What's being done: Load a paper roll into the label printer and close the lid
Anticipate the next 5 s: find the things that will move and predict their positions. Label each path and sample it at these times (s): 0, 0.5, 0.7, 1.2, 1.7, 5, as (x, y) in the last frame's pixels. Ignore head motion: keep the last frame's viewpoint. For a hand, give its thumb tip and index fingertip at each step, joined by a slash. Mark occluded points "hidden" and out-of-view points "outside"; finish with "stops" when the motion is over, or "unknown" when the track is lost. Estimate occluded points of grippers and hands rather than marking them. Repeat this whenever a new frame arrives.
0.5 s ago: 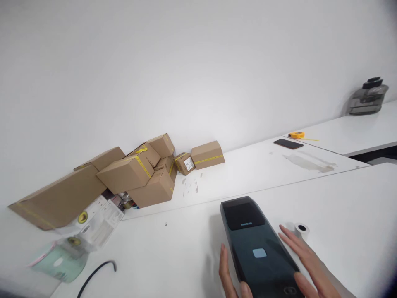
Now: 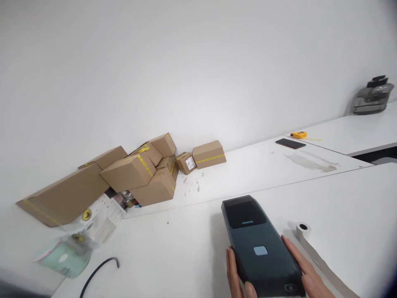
dark teal label printer: (257, 246) (256, 243) (256, 240) (252, 233) stops
large white paper roll: hidden hidden (248, 229) (248, 229) (249, 232) (272, 200)

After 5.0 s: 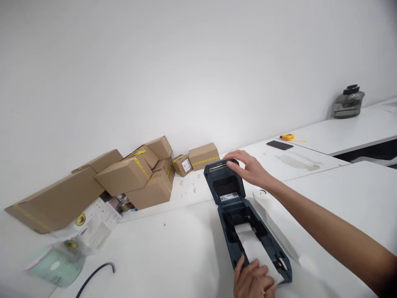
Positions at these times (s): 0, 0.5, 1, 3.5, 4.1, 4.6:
dark teal label printer: (246, 228) (250, 234) (251, 241) (251, 232) (246, 229) (247, 231)
right hand: (227, 166)/(222, 164) (257, 213)/(247, 216) (274, 259)/(260, 246) (288, 253)/(271, 225) (240, 176)/(235, 166) (243, 225)/(243, 230)

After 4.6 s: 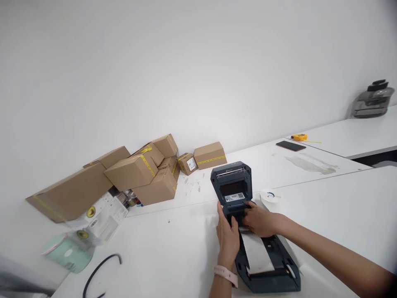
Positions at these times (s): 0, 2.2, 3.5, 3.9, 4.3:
large white paper roll: (270, 200) (282, 199) (248, 229) (246, 226) hidden
small white paper roll: (249, 231) (302, 233) stops
left hand: (232, 217)/(219, 203) (230, 215)/(221, 205) (230, 217)/(235, 216) (222, 221)/(211, 213) (223, 240)/(213, 226)
right hand: (249, 227)/(249, 233) (275, 214)/(258, 199) (239, 224)/(236, 215) (250, 160)/(237, 164) (274, 243)/(262, 237)

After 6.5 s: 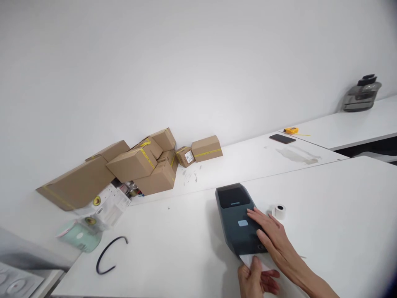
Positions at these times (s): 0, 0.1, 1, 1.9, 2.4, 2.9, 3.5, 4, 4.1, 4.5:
dark teal label printer: (242, 222) (242, 222) (241, 220) (238, 213) stops
large white paper roll: (235, 208) (235, 208) (235, 208) (235, 208) (235, 208) (235, 209) (238, 210) (270, 173) (271, 171) (265, 179)
right hand: (257, 233)/(247, 215) (255, 234)/(244, 218) (256, 229)/(248, 207) (231, 161)/(224, 156) (221, 149)/(218, 146) (237, 220)/(222, 203) (241, 219)/(225, 208) (280, 174)/(260, 157) (275, 170)/(265, 156) (263, 178)/(262, 167)

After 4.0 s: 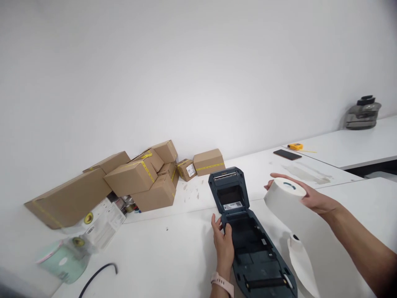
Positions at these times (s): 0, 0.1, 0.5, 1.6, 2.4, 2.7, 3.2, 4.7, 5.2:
dark teal label printer: (247, 238) (247, 239) (247, 238) (249, 240) (251, 242) (251, 243) (250, 242) (251, 239) (256, 245)
large white paper roll: (285, 197) (284, 194) (276, 200) (277, 205) stops
small white paper roll: (295, 243) (295, 243) (295, 243) (246, 239) (246, 234) (246, 233) (244, 233) (249, 245) (249, 245)
left hand: (225, 223)/(214, 215) (225, 223)/(214, 216) (226, 222)/(214, 215) (228, 225)/(219, 215) (233, 224)/(223, 215) (234, 225)/(222, 214) (240, 251)/(232, 229) outside unknown
right hand: (297, 200)/(271, 177) (289, 193)/(275, 176) (274, 200)/(271, 187) (250, 248)/(249, 243) unknown

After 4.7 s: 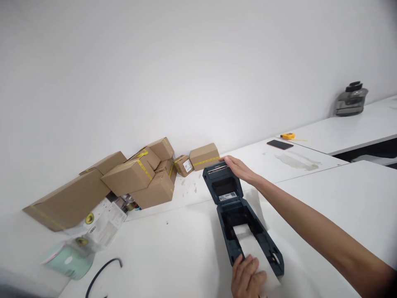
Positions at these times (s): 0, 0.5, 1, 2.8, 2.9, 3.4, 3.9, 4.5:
dark teal label printer: (242, 225) (246, 229) (246, 237) (245, 234) (245, 235) (247, 231) (243, 227) (243, 226)
right hand: (225, 156)/(218, 159) (259, 225)/(247, 220) (270, 261)/(259, 252) (267, 260)/(252, 244) (262, 256)/(247, 241) (278, 243)/(263, 223) (234, 172)/(232, 163) (238, 197)/(234, 200)

